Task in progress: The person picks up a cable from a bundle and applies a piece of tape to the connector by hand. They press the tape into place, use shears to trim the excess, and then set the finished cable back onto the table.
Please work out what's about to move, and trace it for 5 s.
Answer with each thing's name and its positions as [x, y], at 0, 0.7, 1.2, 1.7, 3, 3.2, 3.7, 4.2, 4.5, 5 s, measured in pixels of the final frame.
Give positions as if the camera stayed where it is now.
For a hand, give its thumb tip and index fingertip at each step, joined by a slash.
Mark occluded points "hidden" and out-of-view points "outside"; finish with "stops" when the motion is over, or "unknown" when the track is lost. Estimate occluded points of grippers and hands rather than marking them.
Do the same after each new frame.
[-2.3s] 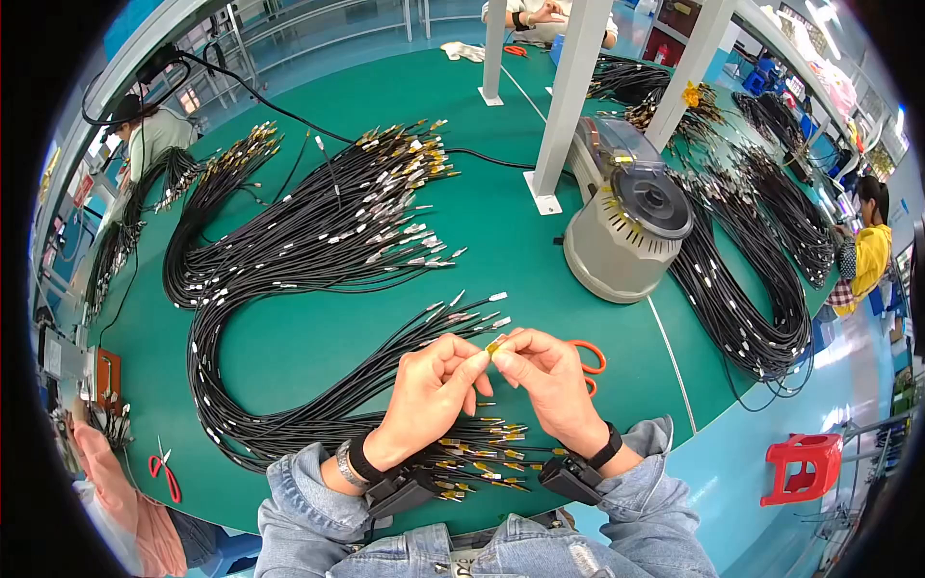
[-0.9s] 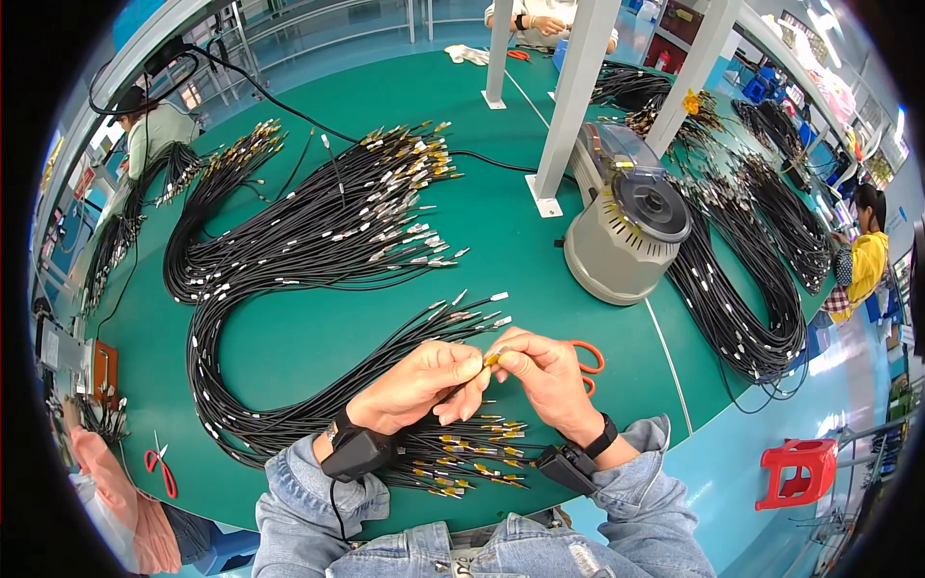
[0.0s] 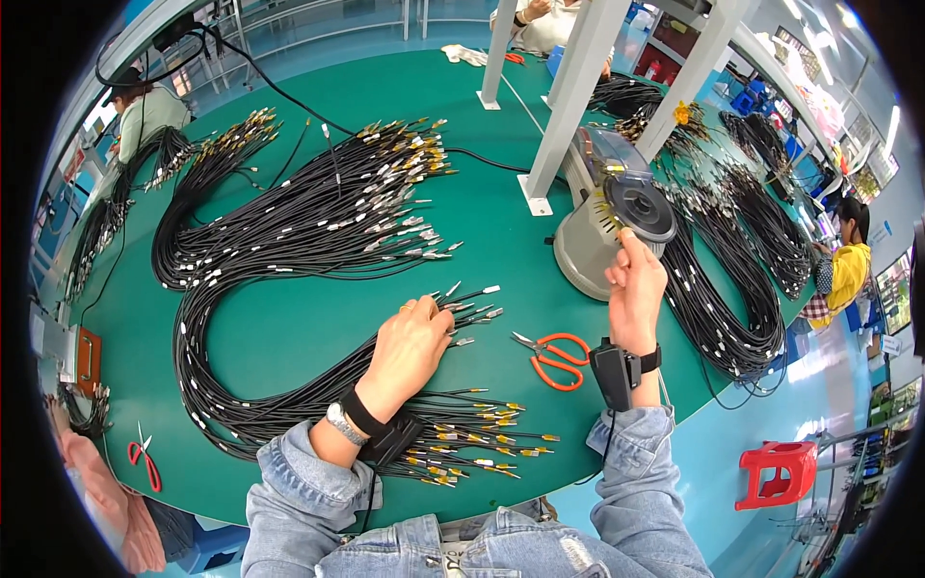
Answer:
black cable with metal connector: hidden [441, 344] [449, 350] [450, 361] [453, 360] [453, 362] [456, 363] [458, 362] [462, 362] [452, 363]
piece of yellow tape: [622, 231] [500, 316] [461, 357] [481, 338] [455, 360] stops
left hand: [444, 338]/[442, 328] [422, 353]/[415, 348] [440, 361]/[434, 350] [436, 368]/[434, 358] [438, 369]/[431, 365] [440, 371]/[435, 367] [440, 376]/[440, 369] [437, 373]/[447, 356] unknown
right hand: [631, 232]/[622, 238] [512, 319]/[504, 320] [461, 362]/[460, 367] [465, 357]/[478, 339] [459, 367]/[460, 372] [459, 369]/[460, 376] [460, 368]/[459, 376] [458, 369]/[459, 375] stops

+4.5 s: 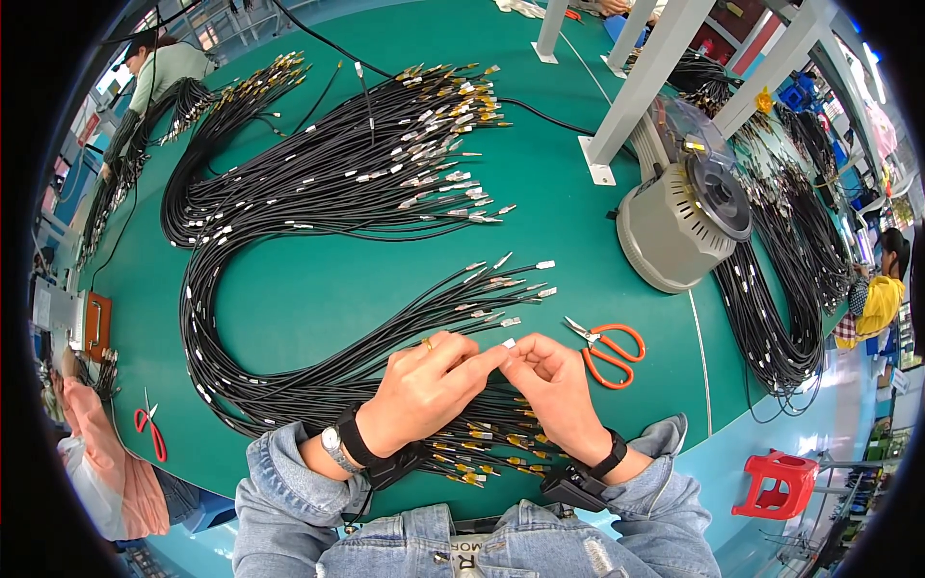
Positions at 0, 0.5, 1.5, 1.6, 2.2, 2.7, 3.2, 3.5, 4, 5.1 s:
black cable with metal connector: [503, 345] [493, 347] [489, 346] [489, 346] [493, 348] [489, 365] [484, 357] [501, 372] [497, 366] hidden
piece of yellow tape: hidden hidden hidden hidden hidden hidden hidden hidden [693, 192] [592, 258]
right hand: [501, 359]/[500, 364] [500, 363]/[496, 358] [499, 359]/[495, 360] [498, 359]/[494, 360] [499, 358]/[497, 359] [493, 368]/[494, 358] [513, 350]/[503, 345] [668, 260]/[655, 256] [693, 201]/[678, 210] [611, 266]/[595, 265]

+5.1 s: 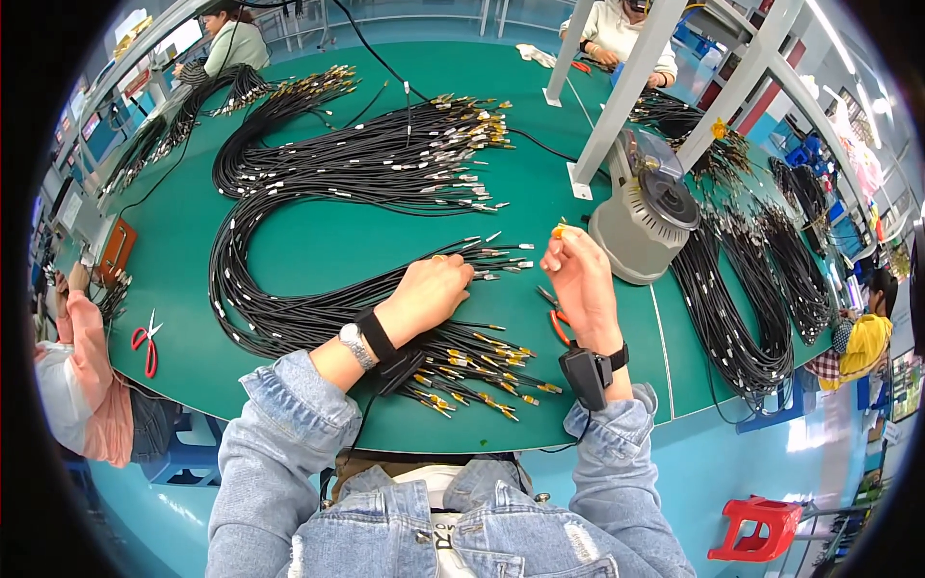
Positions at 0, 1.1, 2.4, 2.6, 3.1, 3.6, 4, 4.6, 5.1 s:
piece of yellow tape: [558, 230] [533, 262] [496, 301] stops
left hand: [462, 295]/[462, 285] [471, 295]/[468, 289] [475, 305]/[477, 294] [474, 303]/[476, 293] [475, 305]/[478, 295] [473, 305]/[485, 289] stops
right hand: [572, 236]/[561, 235] [540, 265]/[536, 277] [496, 309]/[493, 311] stops

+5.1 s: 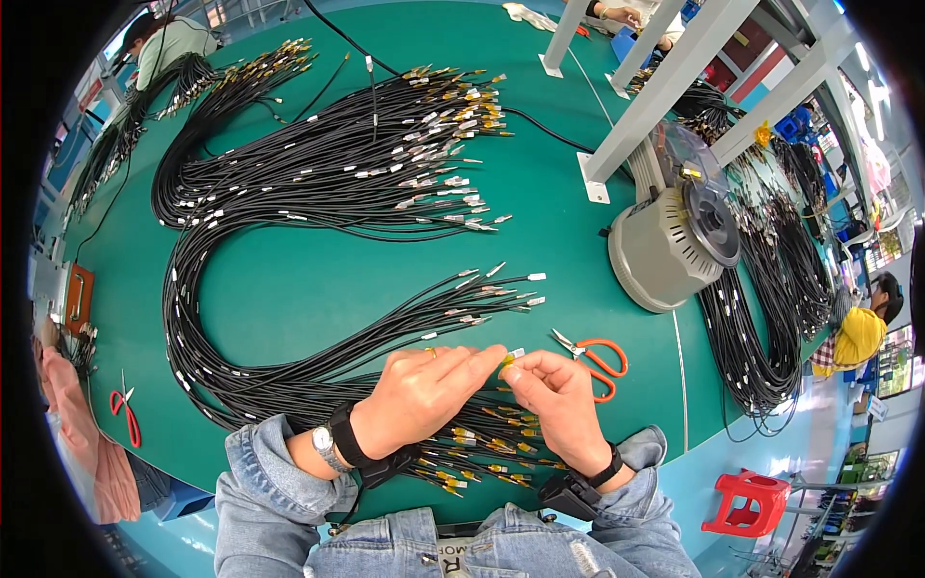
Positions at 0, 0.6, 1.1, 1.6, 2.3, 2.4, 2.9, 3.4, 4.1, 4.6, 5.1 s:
black cable with metal connector: [512, 354] [514, 359] [516, 360] [511, 361] [506, 353] [505, 352] [502, 353] [500, 359] [498, 372] [504, 364] [493, 384]
piece of yellow tape: [507, 361] [510, 367] [508, 365] [507, 364] [503, 355] [502, 355] [501, 355] [502, 359] [499, 373] [506, 364] [493, 384]
left hand: [479, 370]/[492, 355] [474, 377]/[494, 361] [471, 379]/[499, 363] [471, 375]/[498, 356] [474, 367]/[488, 349] [474, 367]/[489, 349] [477, 365]/[485, 352] [487, 368]/[482, 364] [486, 371]/[482, 395] [495, 363]/[493, 388] [484, 384]/[474, 415]

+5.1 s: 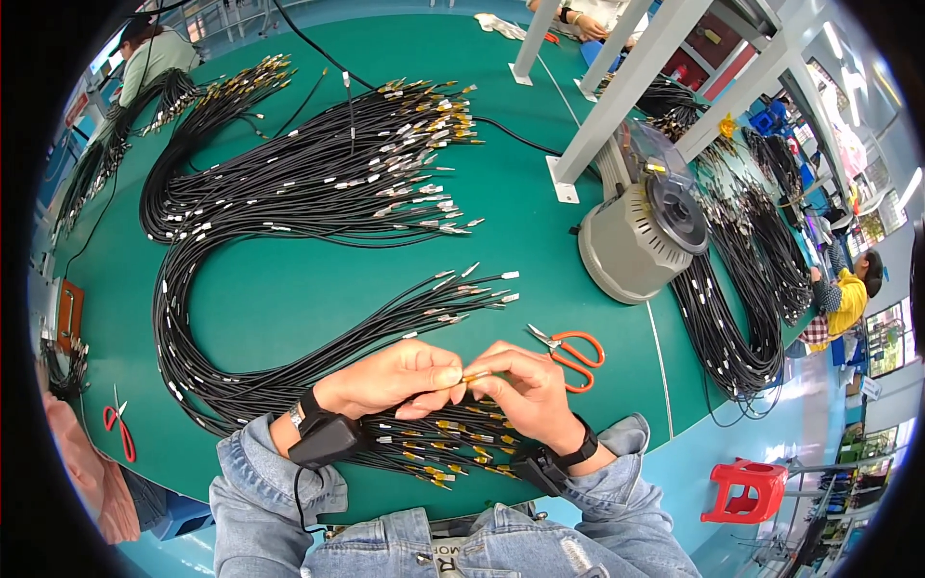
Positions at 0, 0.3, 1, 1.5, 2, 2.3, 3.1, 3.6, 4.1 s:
black cable with metal connector: hidden hidden hidden hidden [443, 322] [437, 324] [466, 349] [467, 355] [466, 359]
piece of yellow tape: hidden hidden [664, 189] [715, 202] [508, 323] [478, 346] [469, 368] stops
left hand: [462, 376]/[455, 406] [481, 388]/[470, 380] [456, 348]/[447, 346] [423, 331]/[419, 317] [423, 338]/[420, 326] [423, 336]/[417, 329] [453, 357]/[448, 351] [451, 364]/[449, 360] [452, 370]/[450, 364]
right hand: [478, 377]/[474, 368] [603, 266]/[593, 254] [685, 195]/[667, 183] [704, 213]/[706, 200] [517, 331]/[500, 324] [484, 355]/[474, 356] [474, 367]/[465, 378] stops

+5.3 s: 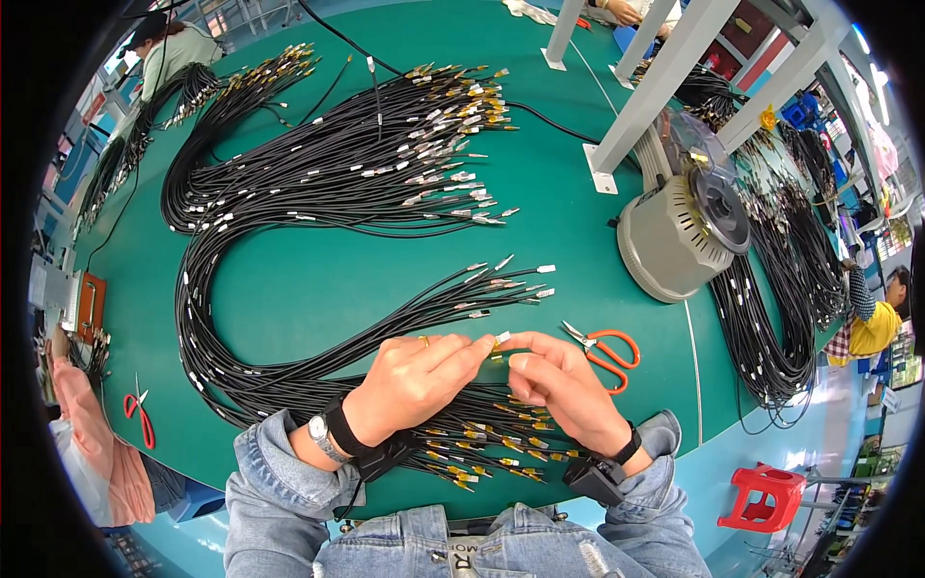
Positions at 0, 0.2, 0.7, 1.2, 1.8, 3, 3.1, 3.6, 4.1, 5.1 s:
black cable with metal connector: [499, 340] [500, 341] [497, 339] [505, 345] [501, 343] [494, 351] [494, 351] [494, 353] [487, 380] [501, 353]
piece of yellow tape: [497, 355] [496, 351] [501, 353] [499, 353] [497, 353] [495, 351] [495, 351] [493, 354] [487, 380] [501, 353]
left hand: [468, 357]/[485, 343] [470, 359]/[488, 345] [481, 354]/[486, 336] [482, 361]/[489, 343] [476, 358]/[485, 346] [477, 354]/[475, 353] [478, 355]/[474, 356] [481, 354]/[481, 371] [480, 377]/[477, 400] [490, 362]/[479, 356]
right hand: [516, 359]/[497, 359] [502, 362]/[490, 358] [504, 367]/[498, 365] [504, 360]/[497, 362] [505, 362]/[495, 357] [500, 365]/[497, 364] [502, 364]/[497, 364] [499, 364]/[495, 364] [494, 383]/[497, 368] [536, 328]/[513, 340]

